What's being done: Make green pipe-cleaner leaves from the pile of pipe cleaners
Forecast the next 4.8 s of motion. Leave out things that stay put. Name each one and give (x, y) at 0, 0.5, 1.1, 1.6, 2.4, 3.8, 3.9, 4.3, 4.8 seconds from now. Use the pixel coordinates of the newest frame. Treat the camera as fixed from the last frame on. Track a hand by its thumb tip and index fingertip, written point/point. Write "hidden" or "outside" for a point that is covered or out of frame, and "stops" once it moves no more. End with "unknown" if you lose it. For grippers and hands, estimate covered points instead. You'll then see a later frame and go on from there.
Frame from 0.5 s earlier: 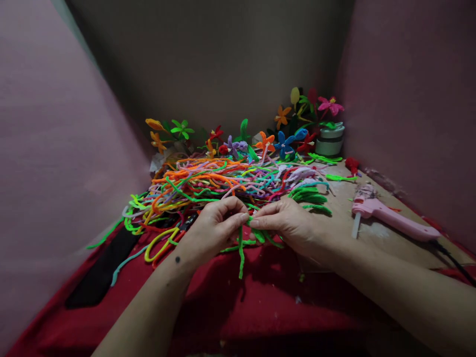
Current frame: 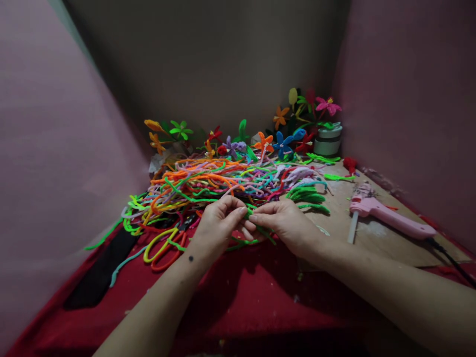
green pipe cleaner: (251, 217) (254, 224) (254, 225) (253, 229) (264, 206) (265, 210) (264, 210) (260, 213) (256, 212)
left hand: (250, 210)/(245, 214) (250, 212)/(247, 218) (254, 212)/(249, 219) (253, 209)/(248, 216) (263, 215)/(259, 219) (257, 224)/(273, 223) (253, 217)/(267, 213) (253, 217)/(258, 219) (253, 225)/(255, 229)
right hand: (249, 218)/(250, 233) (248, 224)/(249, 230) (249, 232)/(250, 239) (244, 225)/(246, 232) (259, 198)/(263, 198) (260, 207)/(262, 208) (259, 209)/(263, 210) (259, 215)/(263, 217) (259, 220)/(264, 228)

